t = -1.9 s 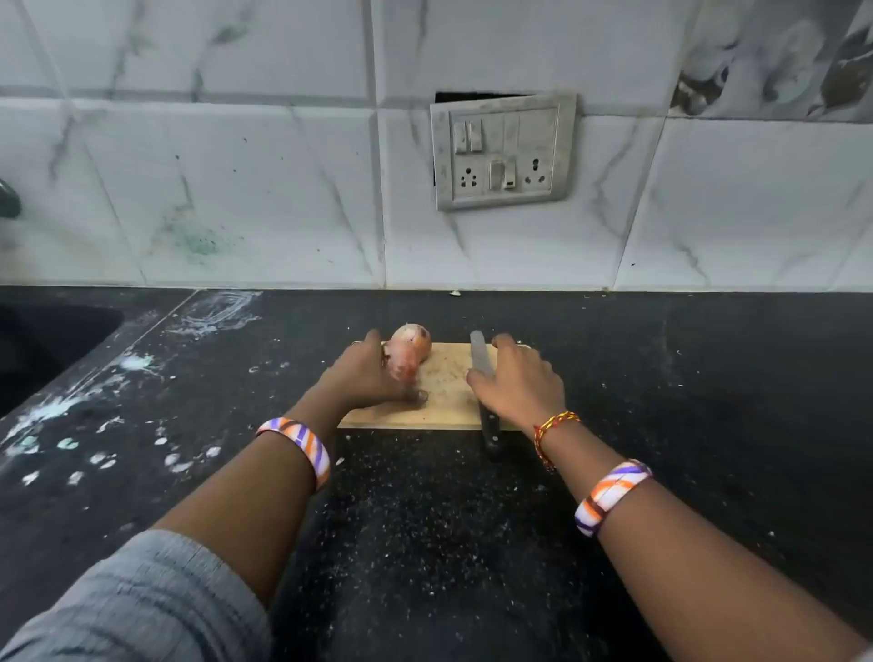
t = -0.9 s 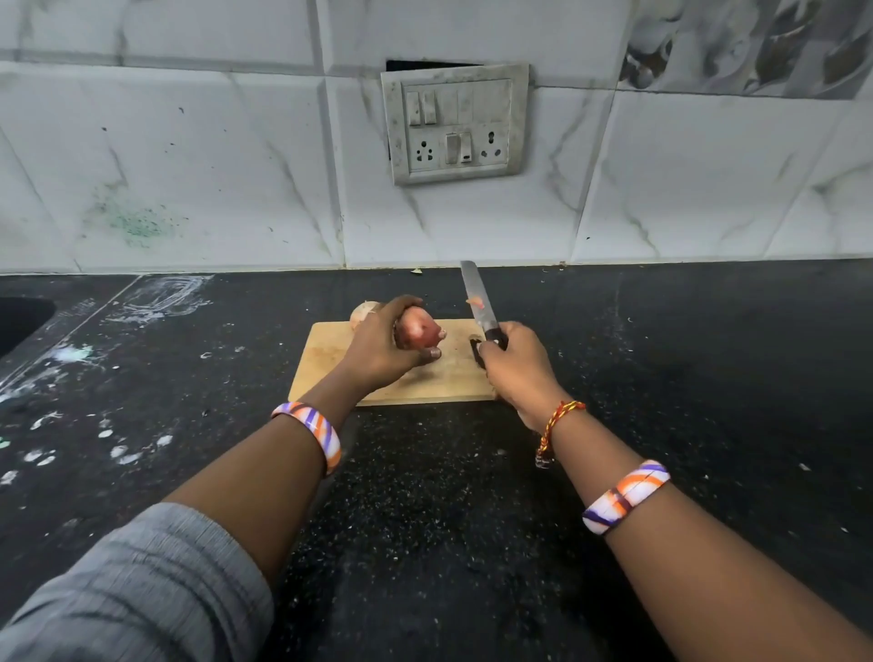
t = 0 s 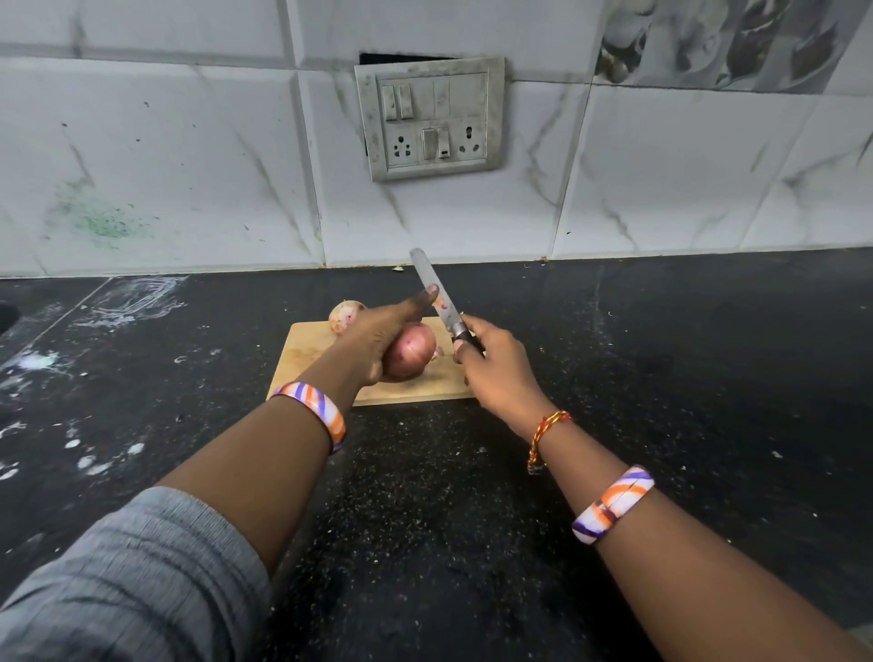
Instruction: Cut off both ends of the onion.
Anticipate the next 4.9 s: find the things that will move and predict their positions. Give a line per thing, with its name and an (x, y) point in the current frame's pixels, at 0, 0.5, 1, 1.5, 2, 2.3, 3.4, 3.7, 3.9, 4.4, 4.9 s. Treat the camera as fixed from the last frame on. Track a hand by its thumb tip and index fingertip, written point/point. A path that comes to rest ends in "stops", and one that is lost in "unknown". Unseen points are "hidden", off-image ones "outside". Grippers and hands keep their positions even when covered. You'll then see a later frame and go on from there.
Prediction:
red onion: (409, 349) (395, 348) (431, 322) (415, 309) (396, 336) (400, 336) stops
black-handled knife: (452, 317) (471, 307) (494, 310) (483, 321) (447, 342) (432, 345) (432, 347) (427, 343) (420, 335) (418, 329) (415, 321)
left hand: (439, 291)/(424, 320) (385, 282)/(381, 324) (446, 277)/(443, 304) (424, 301)/(409, 277) (390, 322)/(392, 305) (389, 309)/(393, 310) stops
right hand: (461, 339)/(444, 319) (474, 327)/(466, 305) (470, 319)/(477, 318) (475, 337)/(468, 319) (451, 363)/(451, 317) (442, 366)/(437, 321) (438, 370)/(434, 324) (431, 369)/(426, 322) (430, 371)/(425, 318) (437, 360)/(420, 316) (431, 356)/(417, 311)

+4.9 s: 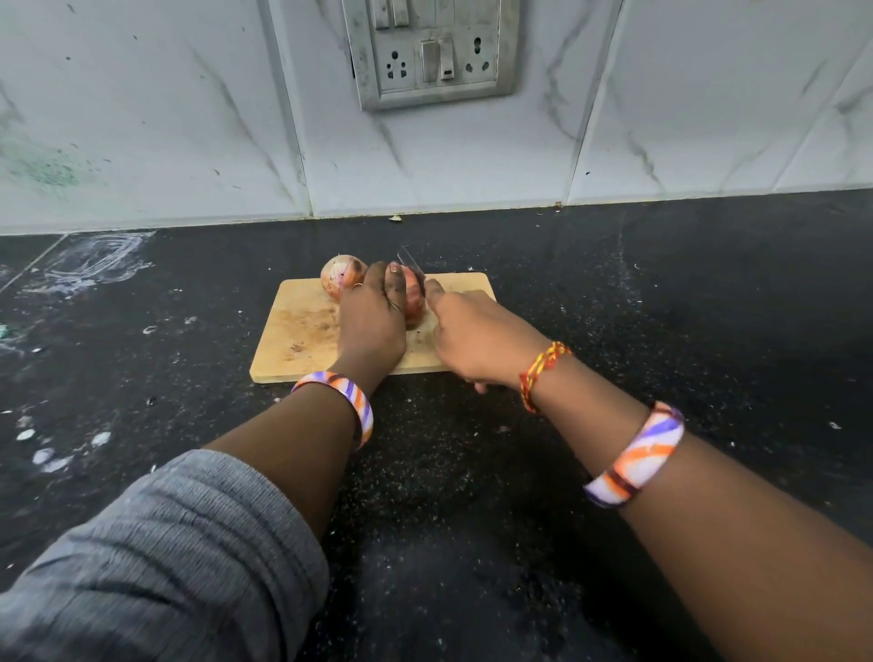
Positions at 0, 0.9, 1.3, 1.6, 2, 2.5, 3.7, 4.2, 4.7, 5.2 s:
red onion: (406, 292) (408, 298) (408, 291) (410, 292) (407, 292) (419, 296) stops
black-handled knife: (423, 281) (421, 289) (431, 298) (428, 297) (421, 293) (472, 289) (467, 308) (476, 313) (488, 315) (485, 315)
left hand: (391, 263)/(390, 267) (386, 264)/(383, 275) (413, 268)/(397, 260) (410, 269)/(395, 257) (408, 275)/(391, 261) (421, 266)/(416, 254) (435, 266)/(421, 262) (429, 261)/(415, 255) stops
right hand: (442, 323)/(424, 269) (452, 352)/(431, 274) (451, 352)/(451, 318) (450, 324)/(452, 309) (445, 310)/(450, 292) (477, 316)/(461, 311) (487, 333)/(462, 297) (489, 328)/(461, 294) (491, 325)/(466, 288) (495, 325)/(466, 294)

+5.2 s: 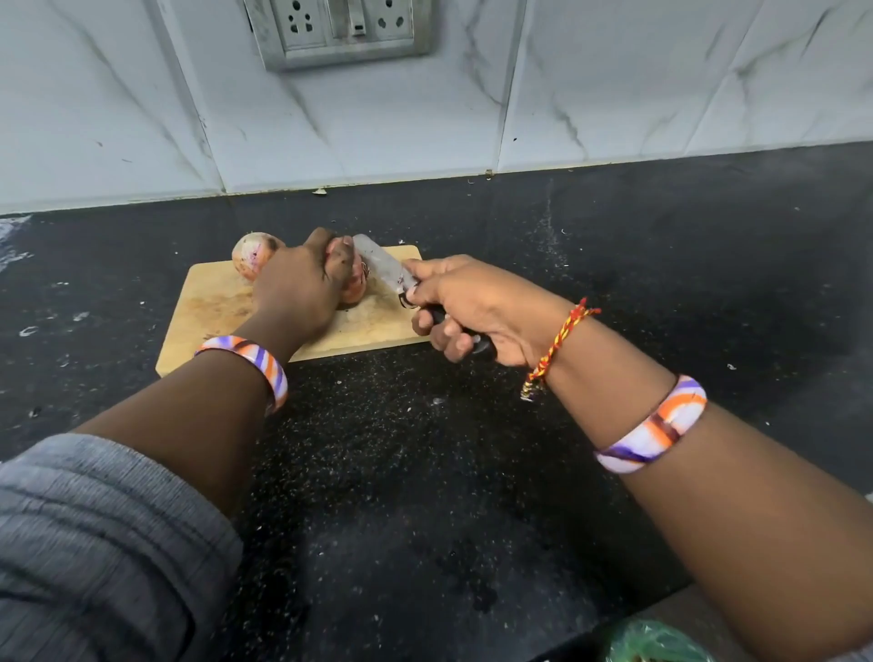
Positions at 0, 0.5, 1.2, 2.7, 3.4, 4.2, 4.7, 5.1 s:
red onion: (348, 272) (354, 273) (347, 272) (340, 288) (322, 276) (366, 255) (358, 289) (340, 279)
black-handled knife: (409, 288) (414, 298) (368, 281) (397, 285) (390, 289) (418, 274) (385, 260) (398, 267)
whitish onion end piece: hidden hidden (382, 284) (382, 284) (401, 285) hidden hidden hidden
left hand: (344, 235)/(332, 232) (358, 245)/(343, 234) (345, 235)/(331, 237) (313, 245)/(310, 263) (303, 248)/(286, 259) (378, 286)/(366, 225) (385, 326)/(365, 248) (360, 303)/(338, 241)
right hand: (419, 297)/(389, 267) (420, 314)/(394, 272) (394, 334)/(375, 271) (418, 306)/(392, 255) (424, 336)/(402, 278) (398, 248)/(405, 280) (376, 269)/(369, 269) (397, 278)/(396, 233)

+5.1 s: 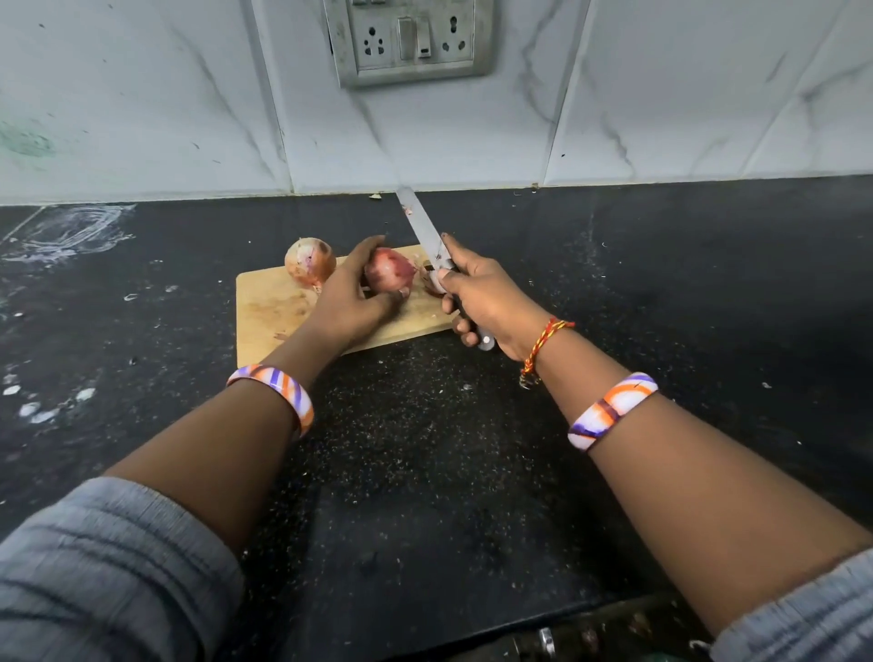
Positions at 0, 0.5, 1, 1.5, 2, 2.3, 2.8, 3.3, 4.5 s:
red onion: (389, 272) (386, 274) (382, 271) (382, 270) (377, 272) (377, 271) (370, 268) (356, 259) (338, 252)
black-handled knife: (442, 263) (430, 284) (418, 274) (404, 267) (407, 293) (412, 287) (408, 298) (420, 276) (405, 281)
purple onion end piece: hidden hidden hidden hidden (407, 287) (407, 287) (407, 287) (407, 287) (433, 289)
left hand: (405, 294)/(390, 238) (410, 301)/(380, 243) (402, 302)/(370, 243) (400, 300)/(375, 243) (400, 296)/(375, 244) (398, 298)/(372, 243) (395, 289)/(367, 243) (376, 253)/(349, 241) (337, 231)/(329, 237)
right hand: (440, 272)/(443, 233) (447, 308)/(428, 256) (432, 288)/(412, 241) (426, 296)/(404, 261) (441, 329)/(413, 273) (432, 315)/(409, 268) (436, 339)/(417, 282) (440, 309)/(424, 259) (430, 329)/(413, 268)

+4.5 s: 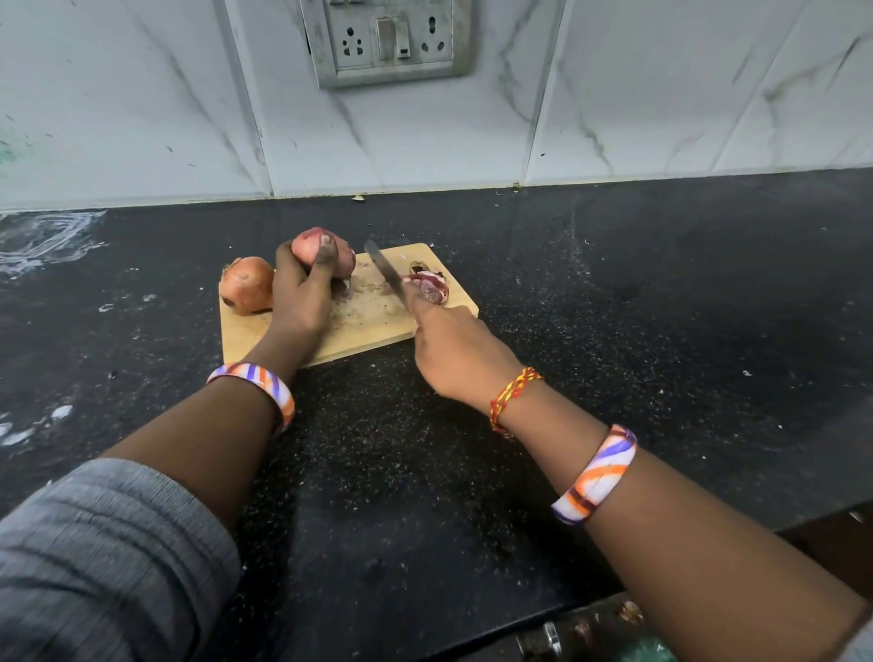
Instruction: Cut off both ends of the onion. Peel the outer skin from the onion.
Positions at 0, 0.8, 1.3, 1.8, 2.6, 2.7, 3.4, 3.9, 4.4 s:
red onion: (325, 255) (325, 258) (330, 261) (352, 271) (353, 271) (350, 267) (362, 272) (370, 272) (371, 260)
black-handled knife: (396, 283) (409, 255) (472, 278) (474, 280) (481, 300) stops
left hand: (324, 235)/(315, 240) (318, 236)/(315, 240) (327, 239)/(324, 243) (346, 241)/(354, 250) (327, 241)/(351, 247) (320, 236)/(348, 251) (338, 265)/(346, 250) (343, 273)/(346, 258) (347, 266)/(349, 237)
right hand: (423, 331)/(403, 270) (425, 295)/(410, 234) (490, 319)/(488, 282) (480, 313)/(485, 288) (429, 282)/(436, 229) (383, 295)/(393, 212) (336, 298)/(359, 233) (344, 297)/(360, 237) (354, 277)/(376, 234)

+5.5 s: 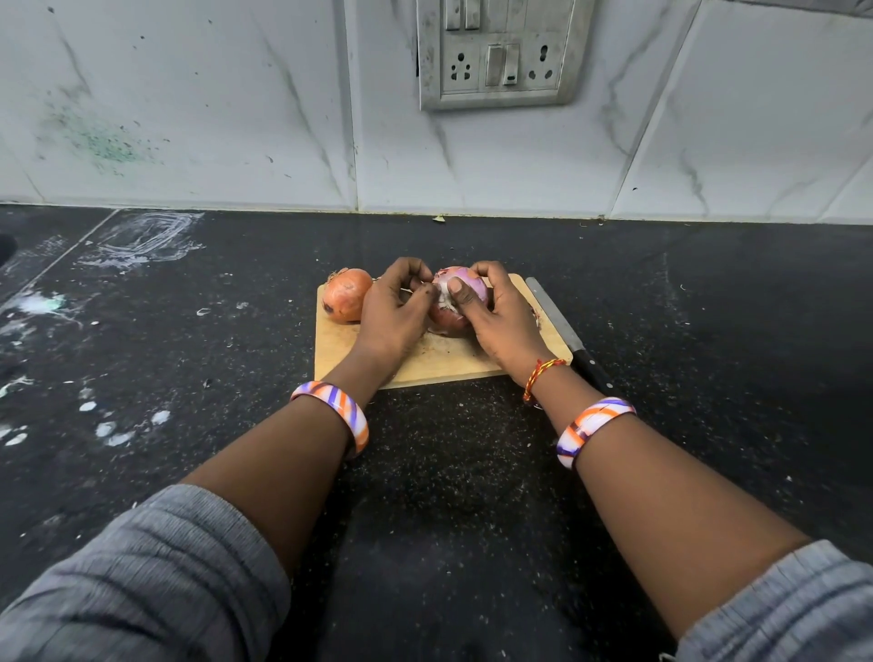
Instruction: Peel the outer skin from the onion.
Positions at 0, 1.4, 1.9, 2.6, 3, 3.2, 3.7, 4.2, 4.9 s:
red onion: (457, 299) (455, 297) (460, 297) (460, 292) (475, 283) (477, 286) (473, 287) (486, 278) (529, 269)
strip of onion skin: hidden hidden hidden hidden (434, 286) (448, 270) (433, 279) (452, 299) (470, 329)
left hand: (429, 283)/(434, 277) (436, 280)/(430, 264) (437, 295)/(434, 265) (416, 291)/(423, 296) (421, 299)/(421, 299) (432, 304)/(416, 266) (439, 295)/(439, 290) (453, 313)/(468, 303) (455, 293)/(460, 298)
right hand: (453, 278)/(462, 273) (465, 280)/(465, 265) (481, 269)/(472, 268) (443, 322)/(460, 264) (477, 278)/(462, 280) (491, 270)/(474, 272) (493, 268)/(466, 279) (501, 266)/(488, 268) (548, 249)/(520, 254)

